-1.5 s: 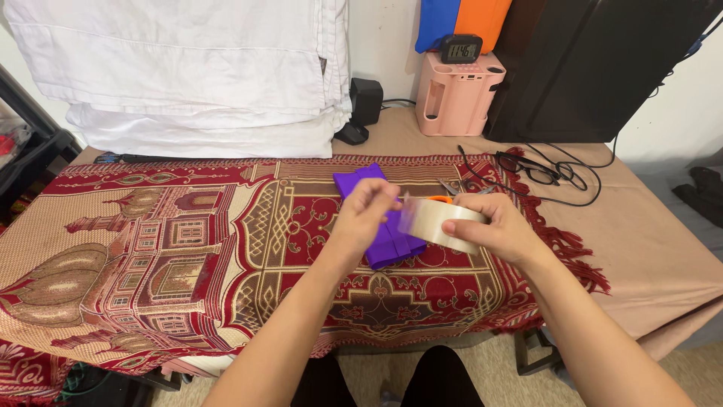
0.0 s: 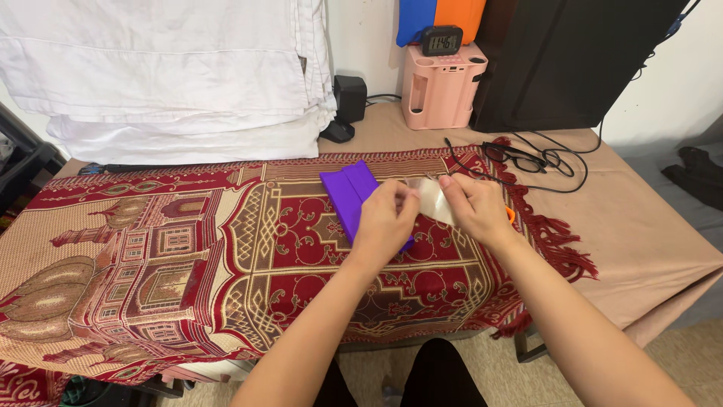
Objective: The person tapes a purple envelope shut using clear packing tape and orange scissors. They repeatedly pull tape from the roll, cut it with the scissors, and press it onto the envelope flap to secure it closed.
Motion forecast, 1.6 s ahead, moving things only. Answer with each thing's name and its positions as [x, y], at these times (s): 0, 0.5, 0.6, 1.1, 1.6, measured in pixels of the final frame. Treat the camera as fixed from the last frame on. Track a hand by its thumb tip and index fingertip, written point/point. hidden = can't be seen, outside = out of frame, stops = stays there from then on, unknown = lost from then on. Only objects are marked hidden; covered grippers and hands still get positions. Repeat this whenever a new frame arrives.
left hand: [414, 195]/[408, 197] [399, 203]/[396, 205] [403, 203]/[398, 211] [418, 198]/[407, 199] [403, 192]/[405, 198]
right hand: [444, 180]/[453, 197] [450, 182]/[454, 199] [452, 179]/[452, 196] [435, 174]/[443, 192] [431, 195]/[437, 190]

